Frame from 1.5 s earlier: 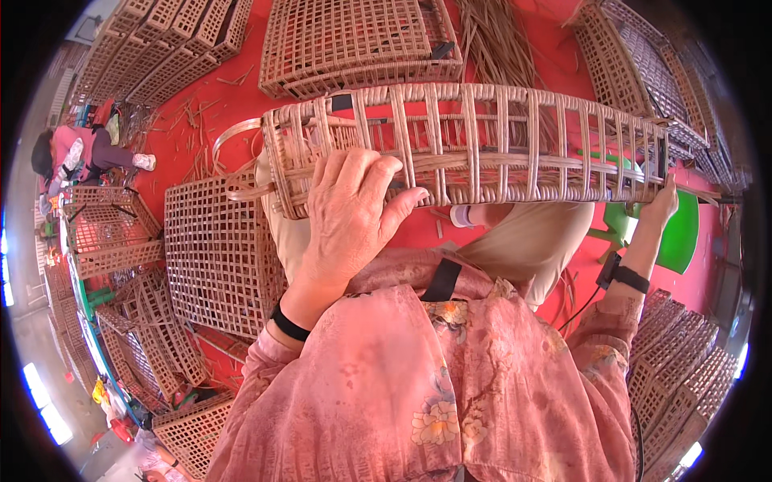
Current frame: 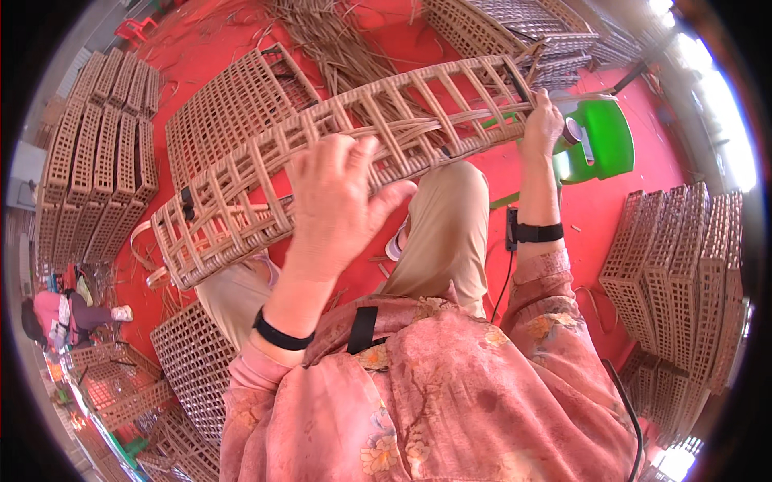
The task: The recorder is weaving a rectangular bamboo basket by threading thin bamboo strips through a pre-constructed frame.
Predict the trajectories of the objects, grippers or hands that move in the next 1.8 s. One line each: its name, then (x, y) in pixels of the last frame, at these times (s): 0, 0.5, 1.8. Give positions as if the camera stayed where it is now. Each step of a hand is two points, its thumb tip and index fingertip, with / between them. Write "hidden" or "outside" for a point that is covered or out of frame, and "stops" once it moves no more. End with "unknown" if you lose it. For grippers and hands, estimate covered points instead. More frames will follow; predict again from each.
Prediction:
left hand: (410, 188)/(366, 140) (467, 180)/(438, 143) (501, 163)/(499, 120)

